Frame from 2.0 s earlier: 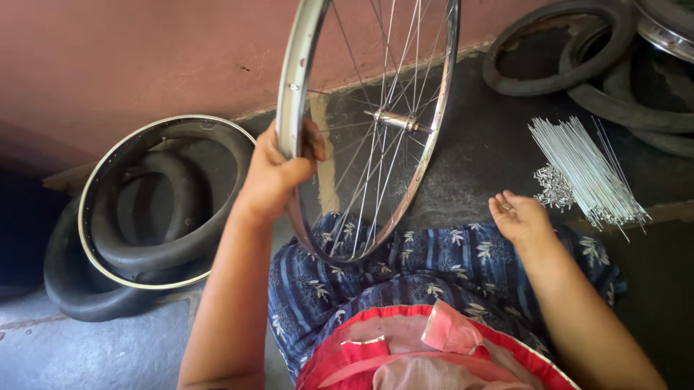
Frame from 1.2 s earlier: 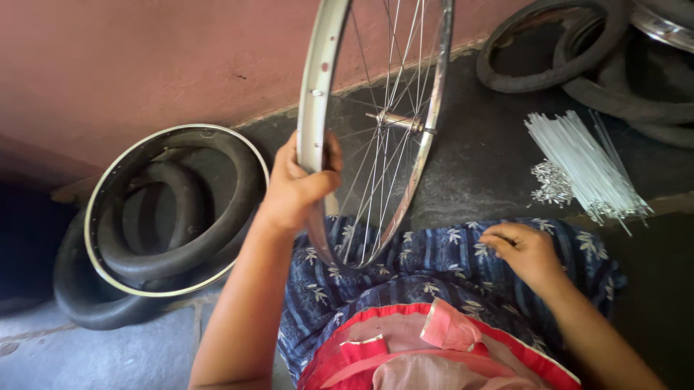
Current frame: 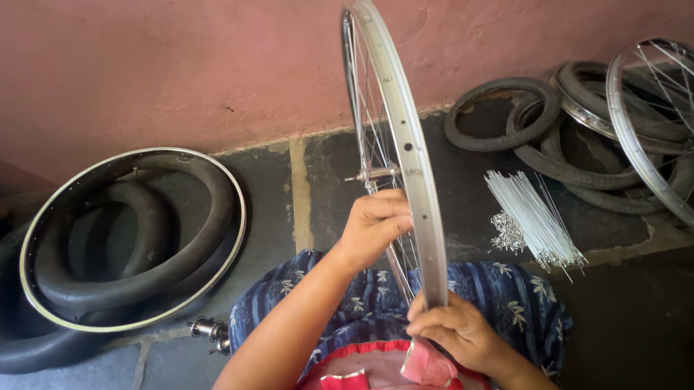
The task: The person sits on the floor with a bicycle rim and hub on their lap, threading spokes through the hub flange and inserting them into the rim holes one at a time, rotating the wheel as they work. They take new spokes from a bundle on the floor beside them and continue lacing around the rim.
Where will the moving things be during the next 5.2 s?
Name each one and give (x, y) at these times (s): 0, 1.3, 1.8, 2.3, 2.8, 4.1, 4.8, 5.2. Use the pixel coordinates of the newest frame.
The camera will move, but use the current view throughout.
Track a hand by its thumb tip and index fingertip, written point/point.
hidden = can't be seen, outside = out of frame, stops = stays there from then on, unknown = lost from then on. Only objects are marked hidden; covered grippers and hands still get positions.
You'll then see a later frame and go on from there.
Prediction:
spoked bicycle wheel with hub: (388, 171) (377, 164) (375, 163) stops
left hand: (417, 223)/(423, 218) (429, 200)/(435, 195) (428, 200)/(436, 194) (426, 201)/(435, 197) (429, 203)/(436, 198) (425, 195)/(443, 188) (423, 194)/(443, 184) (421, 193)/(428, 184)
right hand: (420, 333)/(414, 331) (446, 206)/(441, 191) (440, 205)/(437, 194) (445, 203)/(444, 193) (440, 202)/(440, 193) (445, 211)/(432, 194) (435, 216)/(424, 198) (430, 214)/(423, 197)

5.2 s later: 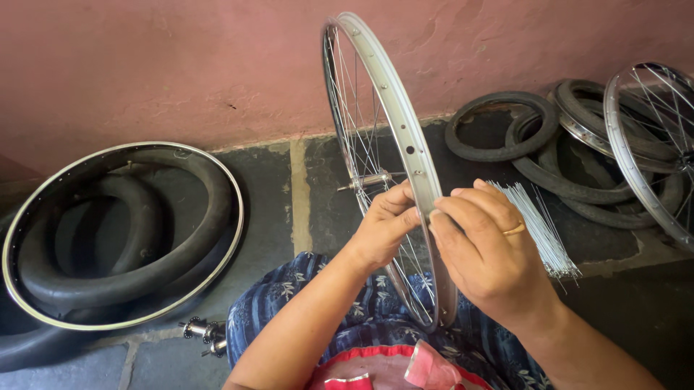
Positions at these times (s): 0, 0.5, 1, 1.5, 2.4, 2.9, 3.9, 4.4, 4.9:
spoked bicycle wheel with hub: (382, 178) (382, 177) (382, 177) (380, 177) (383, 178) (381, 180) (377, 181) (380, 183) (363, 180)
left hand: (426, 210)/(433, 201) (426, 215)/(429, 205) (422, 211)/(436, 197) (425, 210)/(437, 216) (416, 218)/(415, 211) (413, 216)/(426, 213) (446, 319)/(446, 297) unknown
right hand: (439, 232)/(434, 216) (438, 230)/(433, 214) (431, 225)/(432, 216) (428, 286)/(464, 255) (411, 303)/(444, 282) (410, 303)/(439, 285) (409, 303)/(441, 285) (414, 305)/(442, 284) (346, 290)/(346, 264)

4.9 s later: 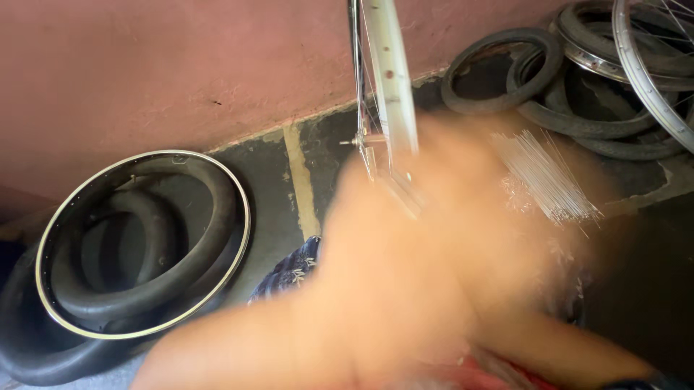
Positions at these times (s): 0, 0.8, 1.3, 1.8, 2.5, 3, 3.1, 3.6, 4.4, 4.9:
spoked bicycle wheel with hub: (382, 139) (344, 133) (335, 125) (341, 133) (359, 114) (353, 146) (356, 149) (358, 156) (367, 142) (372, 147)
right hand: (383, 262)/(378, 234) (365, 203)/(350, 187) (339, 122)/(333, 107) (336, 89)/(338, 86) (359, 111)/(354, 106) (351, 156)/(343, 151) (366, 161)/(357, 153) (531, 205)/(540, 195) (536, 201)/(536, 200) (500, 193)/(497, 186)

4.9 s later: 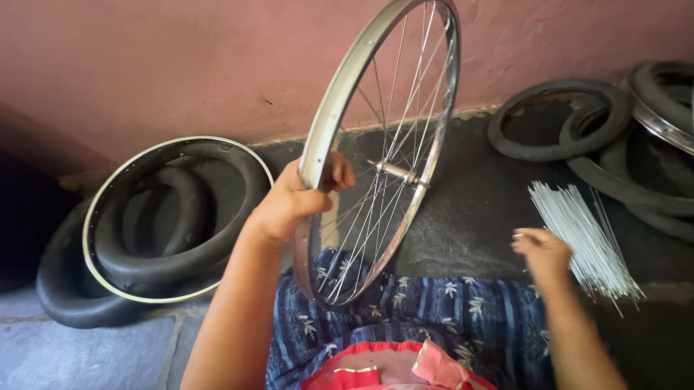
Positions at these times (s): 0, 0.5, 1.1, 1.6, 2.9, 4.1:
spoked bicycle wheel with hub: (388, 168) (407, 181) (414, 181) (416, 183) (406, 188) (397, 189)
small metal spoke nipple: (518, 235) (413, 302) hidden hidden (449, 225) hidden
left hand: (326, 206)/(338, 175) (446, 233)/(440, 210) (446, 217)/(454, 217) (443, 225)/(448, 225) (453, 216)/(460, 211) (426, 218)/(444, 207)
right hand: (520, 235)/(518, 228) (415, 321)/(414, 315) (427, 330)/(425, 324) (441, 339)/(439, 334) (457, 230)/(456, 221) (442, 255)/(431, 231)

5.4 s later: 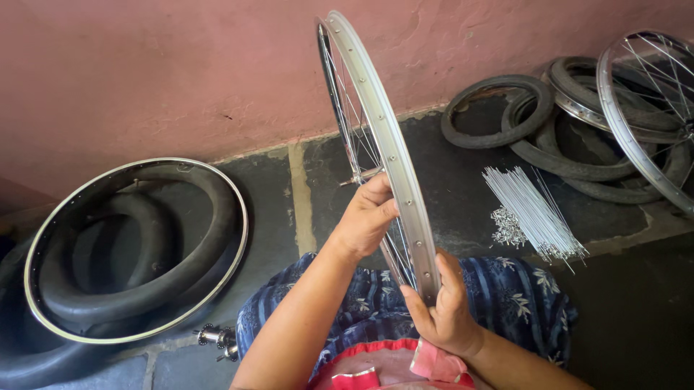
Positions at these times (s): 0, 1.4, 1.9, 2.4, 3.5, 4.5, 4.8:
spoked bicycle wheel with hub: (377, 172) (360, 167) (354, 162) (364, 158) (364, 153) (374, 152) (374, 151)
thin steel spoke: hidden hidden hidden hidden (485, 209) (399, 219) (401, 218)
left hand: (402, 203)/(413, 190) (346, 49)/(322, 35) (313, 33)/(287, 42) (370, 26)/(336, 27) (351, 7)/(317, 18) (382, 22)/(343, 12) (384, 21)/(348, 13)
right hand: (406, 288)/(439, 257) (549, 242)/(560, 231) (546, 254)/(551, 253) (543, 245)/(544, 244) (473, 291)/(462, 290) (421, 269)/(407, 265) (424, 268)/(410, 264)

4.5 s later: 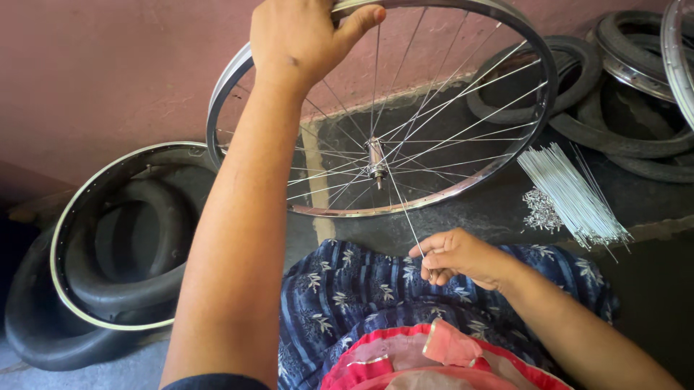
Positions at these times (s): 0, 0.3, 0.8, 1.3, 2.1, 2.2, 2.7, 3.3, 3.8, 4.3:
spoked bicycle wheel with hub: (376, 152) (376, 151) (375, 149) (373, 149) (359, 139) (360, 137) (368, 133) (362, 142) (364, 149) (369, 149)
thin steel spoke: (404, 211) (407, 211) (404, 213) (400, 198) hidden hidden hidden hidden hidden hidden
thin steel spoke: hidden hidden hidden hidden hidden hidden hidden hidden (402, 240) (396, 212)
left hand: (382, 15)/(340, 3) (383, 14)/(345, 4) (378, 14)/(340, 7) (379, 12)/(342, 8) (327, 1)/(290, 5) outside/(286, 3) outside (320, 9)/(282, 5) (337, 21)/(291, 16) (349, 16)/(300, 10)
right hand: (425, 262)/(412, 257) (429, 261)/(415, 255) (421, 254)/(407, 252) (422, 236)/(412, 228) (585, 229)/(599, 221) (586, 232)/(601, 227) (586, 225)/(592, 225) (545, 238)/(541, 227) (424, 304)/(414, 298) (413, 249)/(401, 245)

